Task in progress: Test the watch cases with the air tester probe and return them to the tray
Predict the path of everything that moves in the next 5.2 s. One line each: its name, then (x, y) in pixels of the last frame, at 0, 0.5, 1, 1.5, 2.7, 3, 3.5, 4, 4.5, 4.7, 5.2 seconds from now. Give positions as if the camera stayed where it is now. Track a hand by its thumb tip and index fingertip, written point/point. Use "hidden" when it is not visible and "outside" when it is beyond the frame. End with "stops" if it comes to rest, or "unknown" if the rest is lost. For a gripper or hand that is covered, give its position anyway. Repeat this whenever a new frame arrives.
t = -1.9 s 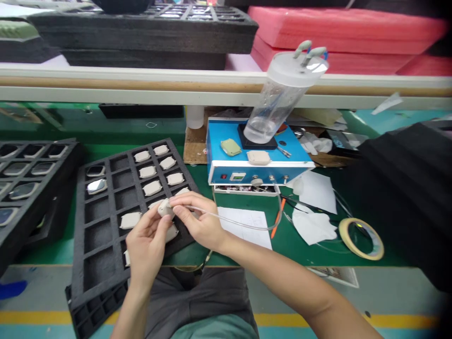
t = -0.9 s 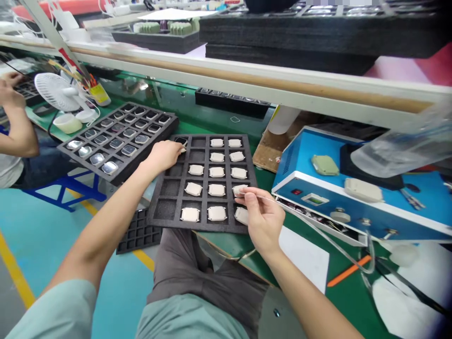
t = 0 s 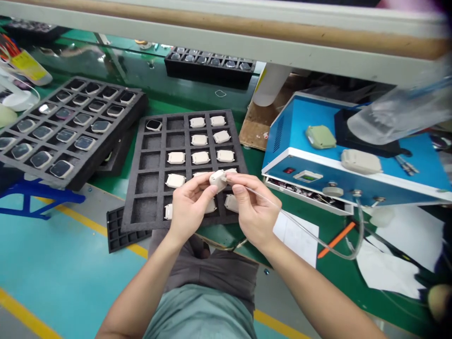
left hand: (222, 186)/(220, 175) (222, 186)/(220, 175) (222, 186)/(220, 174) (222, 187)/(221, 175) (222, 181)/(214, 169) stops

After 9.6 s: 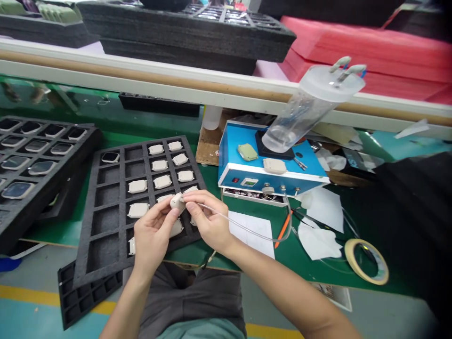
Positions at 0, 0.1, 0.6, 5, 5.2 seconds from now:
air tester probe with clear tube: (191, 202) (191, 201) (193, 201) (191, 220) (194, 204)
beige watch case: (177, 202) (177, 202) (179, 201) (140, 172) (140, 172)
beige watch case: (109, 157) (109, 157) (109, 157) (172, 225) (169, 207)
left hand: (182, 208)/(176, 198) (182, 208)/(176, 197) (177, 206)/(176, 196) (185, 221)/(184, 207) (178, 209)/(175, 197)
right hand: (188, 203)/(181, 204) (187, 202)/(181, 203) (192, 204)/(185, 204) (194, 212)/(195, 210) (193, 203)/(192, 201)

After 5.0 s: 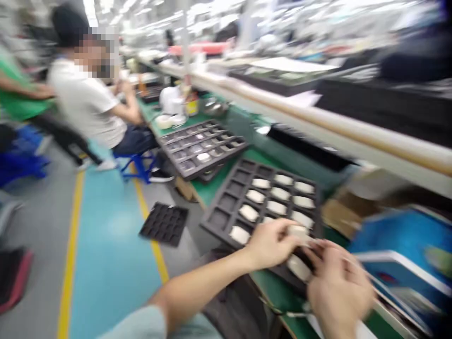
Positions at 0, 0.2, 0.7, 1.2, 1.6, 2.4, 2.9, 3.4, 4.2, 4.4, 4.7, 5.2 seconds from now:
air tester probe with clear tube: (316, 246) (332, 237) (333, 236) (333, 236) (334, 236) (334, 236) (334, 236) (335, 236) (325, 240) (324, 240) (324, 239) (336, 235)
beige watch case: (298, 234) (307, 221) (311, 226) (313, 225) (313, 225) (314, 225) (315, 225) (315, 225) (308, 229) (306, 230) (307, 229) (315, 223)
left hand: (305, 241)/(307, 230) (309, 227)/(304, 216) (316, 231)/(311, 223) (316, 234)/(315, 224) (316, 234)/(316, 224) (318, 234)/(318, 224) (318, 235)/(319, 225) (318, 235)/(319, 224) (311, 240)/(315, 228) (311, 243)/(314, 230) (312, 241)/(315, 229) (318, 232)/(314, 222)
right hand: (333, 243)/(321, 242) (340, 236)/(324, 233) (334, 238)/(327, 233) (333, 239)/(331, 235) (335, 240)/(331, 234) (336, 239)/(330, 234) (336, 240)/(332, 235) (336, 239)/(331, 234) (327, 240)/(322, 238) (325, 241)/(320, 240) (325, 241)/(321, 240) (338, 235)/(327, 231)

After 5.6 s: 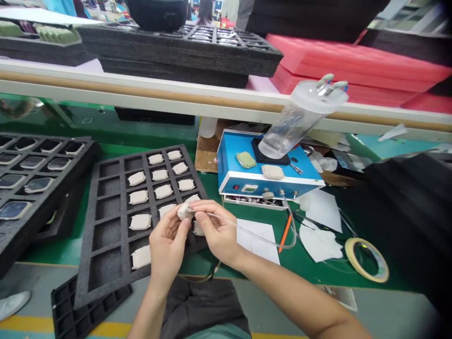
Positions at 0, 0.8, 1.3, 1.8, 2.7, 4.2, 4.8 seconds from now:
air tester probe with clear tube: (198, 212) (198, 214) (200, 211) (199, 212) (199, 214) (199, 225) (201, 215)
beige watch case: (185, 211) (187, 212) (185, 211) (185, 211) (186, 210) (135, 167) (135, 167)
beige watch case: outside outside outside outside outside outside (179, 216)
left hand: (193, 217)/(186, 206) (191, 219)/(186, 207) (192, 217)/(185, 206) (191, 218)/(186, 207) (186, 219)/(184, 207) outside (179, 218)/(175, 208)
right hand: (198, 213)/(192, 214) (198, 214)/(192, 215) (197, 212)/(191, 214) (197, 213)/(191, 214) (198, 216)/(191, 216) (193, 225)/(195, 223) (203, 217)/(197, 216)

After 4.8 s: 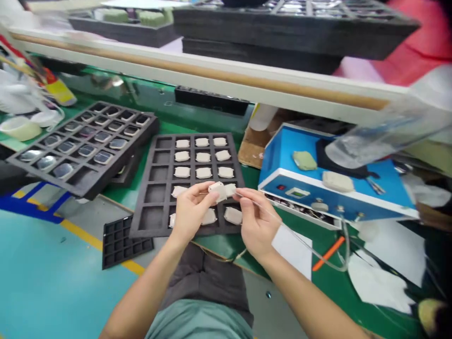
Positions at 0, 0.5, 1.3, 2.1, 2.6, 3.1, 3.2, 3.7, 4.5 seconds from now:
beige watch case: (218, 192) (223, 190) (223, 190) (237, 182) (247, 180) stops
left hand: (221, 193)/(216, 184) (229, 198)/(223, 188) (229, 199)/(224, 188) (228, 196)/(221, 184) stops

